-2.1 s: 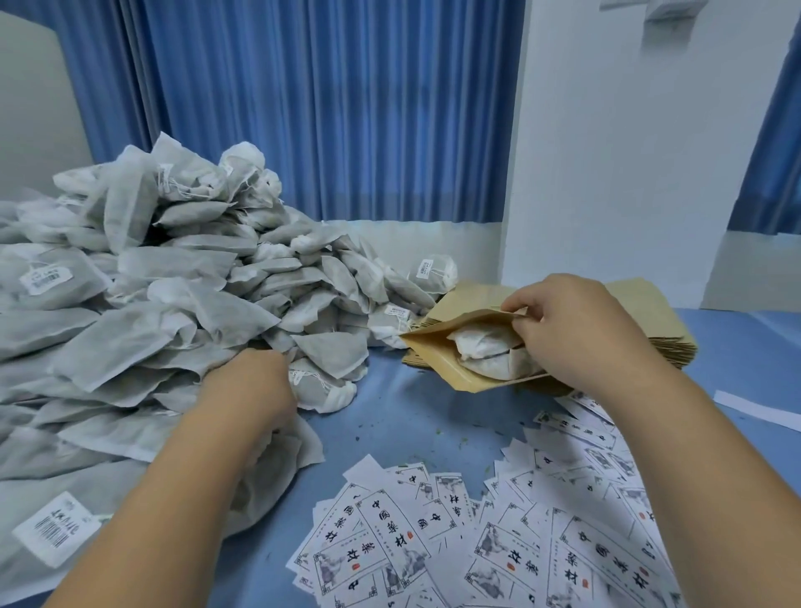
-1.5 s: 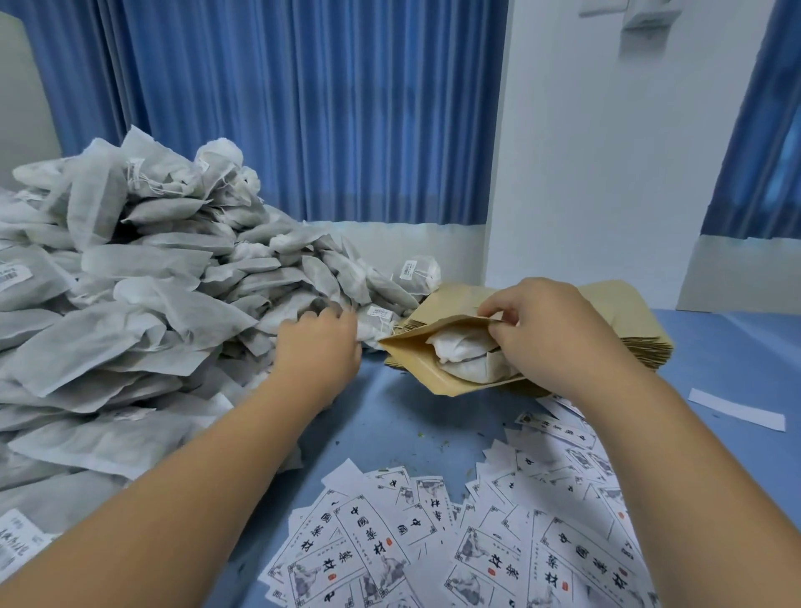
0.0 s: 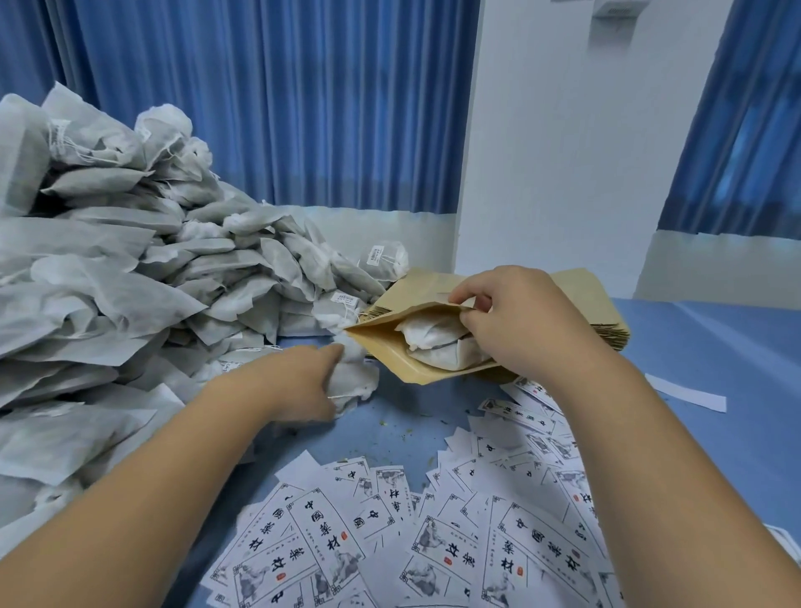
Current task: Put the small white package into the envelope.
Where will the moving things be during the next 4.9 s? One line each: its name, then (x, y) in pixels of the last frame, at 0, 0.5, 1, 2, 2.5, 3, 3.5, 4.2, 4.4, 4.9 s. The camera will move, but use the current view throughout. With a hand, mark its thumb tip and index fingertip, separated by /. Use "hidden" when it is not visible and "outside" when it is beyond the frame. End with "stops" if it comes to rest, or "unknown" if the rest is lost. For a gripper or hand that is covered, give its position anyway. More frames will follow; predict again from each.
kraft paper envelope with window: (423, 338) (439, 330) (442, 322) (471, 298) (489, 268) (464, 312) (468, 293) (424, 298) (467, 305) (449, 323)
small white drawstring package: (347, 374) (311, 372) (344, 368) (411, 388) (434, 356) (457, 324) (469, 315) (438, 333) (446, 326) (460, 338)
small white drawstring package: (238, 366) (238, 366) (238, 366) (238, 366) (238, 366) (238, 366) (238, 366) (238, 366) (238, 366) (283, 375)
small white package with barcode: hidden hidden hidden hidden (270, 355) (270, 355) (270, 355) (270, 355) (270, 355) (291, 351)
left hand: (340, 407)/(342, 355) (300, 393)/(352, 354) (345, 390)/(394, 344) (445, 332)/(426, 329) (436, 331)/(429, 325) (440, 321)/(441, 312) (476, 369)/(464, 304) (470, 367)/(460, 305) (487, 343)/(457, 303) (286, 377)/(292, 365)
right hand: (468, 309)/(441, 299) (494, 306)/(459, 297) (491, 304)/(458, 297) (440, 281)/(424, 285) (439, 272)/(430, 280) (468, 259)/(452, 253) (500, 235)/(482, 227) (456, 247)/(435, 239) (483, 250)/(466, 245) (494, 260)/(478, 255)

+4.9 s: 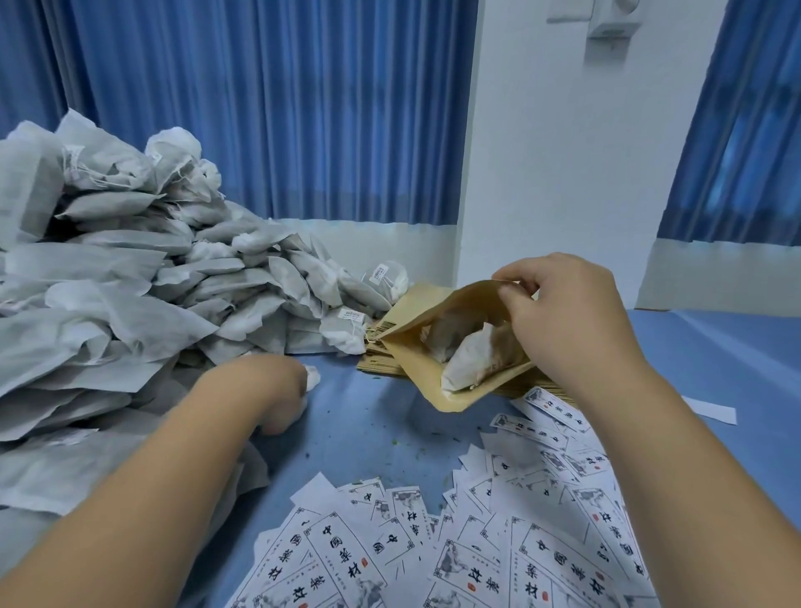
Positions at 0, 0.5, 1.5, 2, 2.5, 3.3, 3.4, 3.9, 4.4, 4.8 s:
kraft paper envelope with window: (463, 341) (466, 340) (486, 345) (463, 330) (475, 346) (455, 344) (446, 328) (512, 339) (520, 336) (517, 324)
small white drawstring package: (294, 395) (309, 381) (485, 326) (492, 339) (461, 344) (438, 347) (414, 361) (471, 359) hidden hidden
small white package with barcode: (304, 371) (320, 367) (308, 379) stops
left hand: (297, 396)/(302, 384) (325, 363)/(302, 371) (470, 340)/(455, 339) (466, 348)/(459, 353) (462, 343)/(421, 257) (435, 319)/(427, 355) (425, 329)/(456, 344) (456, 306)/(483, 293) (460, 283)/(483, 266) (428, 286)/(450, 264)
right hand: (506, 279)/(490, 274) (510, 279)/(493, 272) (491, 287)/(475, 283) (478, 289)/(463, 285) (492, 274)/(472, 270) (465, 285)/(448, 288) (440, 347)/(432, 358) (480, 414)/(462, 328) (495, 374)/(483, 354) (456, 375)/(439, 339)

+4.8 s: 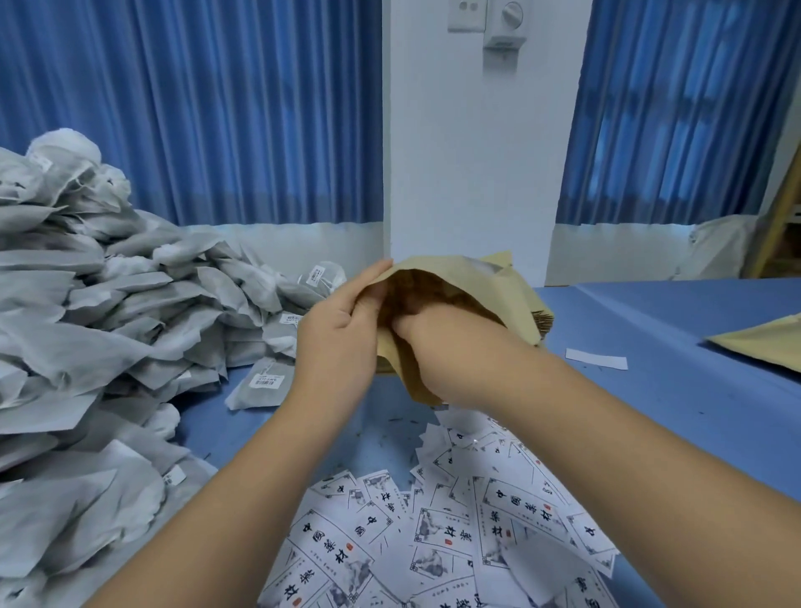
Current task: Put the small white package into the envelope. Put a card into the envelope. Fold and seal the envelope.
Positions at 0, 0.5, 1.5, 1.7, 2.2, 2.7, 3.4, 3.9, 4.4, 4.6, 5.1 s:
kraft paper envelope with window: (461, 307) (440, 337) (447, 337) (442, 334) (430, 319) (429, 323) (468, 358) (424, 487) (419, 490) (418, 479) (422, 472)
white printed card: hidden (464, 416) (507, 393) (469, 350) (457, 344) (447, 339) (501, 364) hidden hidden hidden hidden
left hand: (378, 281)/(396, 259) (392, 323)/(394, 288) (401, 336)/(399, 292) (407, 323)/(409, 293) (406, 315)/(417, 283) (388, 307)/(406, 281) (408, 328)/(441, 295) (281, 580)/(390, 473) outside/(453, 536) outside/(447, 543) outside/(435, 552)
right hand: (411, 360)/(390, 330) (477, 427)/(458, 432) (512, 376)/(517, 386) (488, 354)/(483, 358) (444, 338)/(442, 348) (466, 375)/(464, 341) (523, 407)/(519, 400) (512, 528)/(494, 514) (529, 607)/(470, 557) outside/(469, 590) (513, 580)/(471, 570)

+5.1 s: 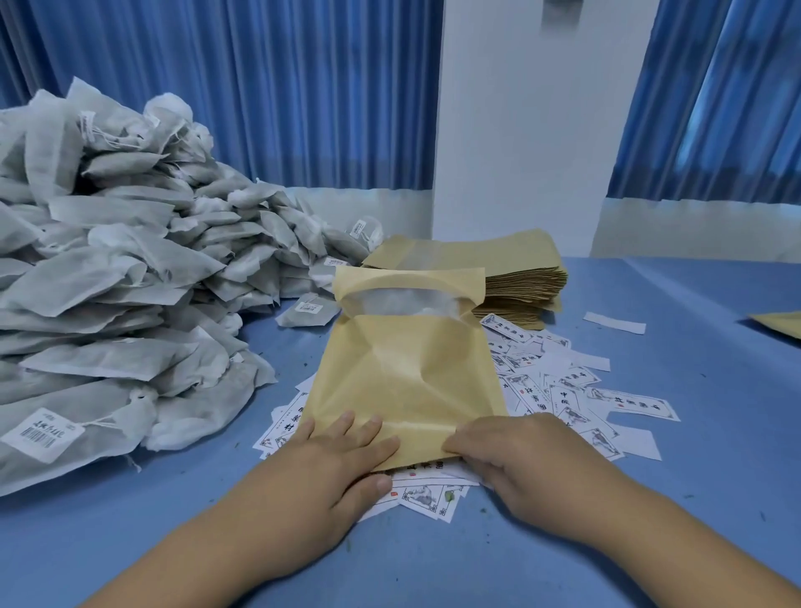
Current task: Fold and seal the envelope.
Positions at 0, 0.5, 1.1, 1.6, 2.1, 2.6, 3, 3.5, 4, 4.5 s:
kraft paper envelope with window: (407, 367) (408, 363) (414, 371) (408, 377) (422, 368) (432, 362) (432, 361) (432, 361) (433, 354) (440, 362)
left hand: (390, 472)/(411, 426) (306, 432)/(326, 405) (314, 412)/(312, 419) (314, 431)/(319, 434) (357, 473)/(355, 456) (392, 452)/(394, 446) (416, 431)/(404, 441) (370, 412)/(360, 423) (354, 397)/(345, 404) (364, 414)/(359, 424)
right hand: (464, 449)/(436, 443) (491, 404)/(481, 403) (517, 415)/(500, 406) (498, 432)/(482, 426) (493, 425)/(473, 425) (480, 420)/(474, 435) (465, 425)/(466, 433) (508, 413)/(501, 412) (509, 400)/(515, 396) (494, 409)/(503, 412)

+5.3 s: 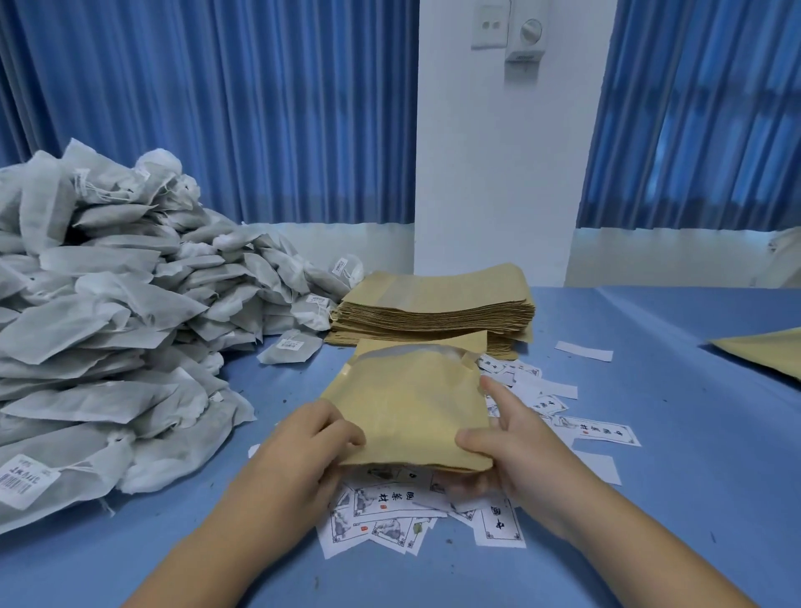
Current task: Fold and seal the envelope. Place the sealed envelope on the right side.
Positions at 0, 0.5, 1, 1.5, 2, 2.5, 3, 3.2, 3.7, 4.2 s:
kraft paper envelope with window: (411, 404) (429, 400) (488, 390) (766, 388) outside outside outside outside hidden hidden
left hand: (329, 473)/(355, 448) (308, 433)/(313, 435) (369, 386)/(379, 378) (658, 382)/(657, 366) outside outside (758, 371)/(766, 372) (629, 347)/(636, 348) (354, 355)/(360, 351) (355, 371)/(367, 363)
right hand: (453, 438)/(456, 377) (483, 411)/(466, 370) (527, 422)/(513, 384) outside outside outside outside (668, 357)/(662, 358) (442, 321)/(447, 302) (520, 323)/(492, 310)

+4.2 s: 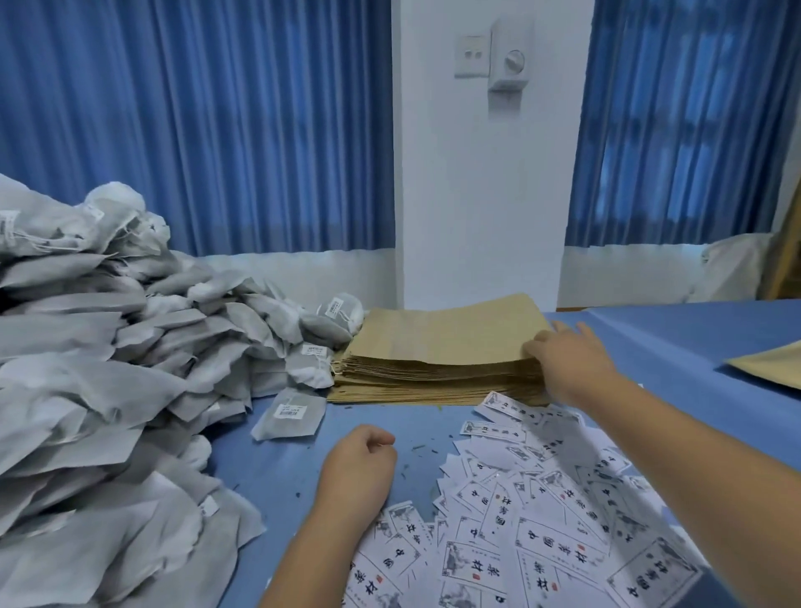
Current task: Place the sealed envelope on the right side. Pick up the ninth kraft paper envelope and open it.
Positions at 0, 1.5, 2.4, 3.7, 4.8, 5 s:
kraft paper envelope with window: (444, 332) (495, 388) (609, 508) (646, 507) (633, 426) (604, 409)
left hand: (382, 443)/(396, 432) (469, 422)/(480, 438) (436, 416)/(468, 441) (499, 466)/(515, 464) (516, 450)/(501, 459) (515, 444)/(495, 453)
right hand: (560, 366)/(521, 351) (479, 431)/(465, 429) (449, 471)/(454, 472) (493, 453)/(524, 466) (530, 421)/(554, 439) (521, 414)/(544, 428)

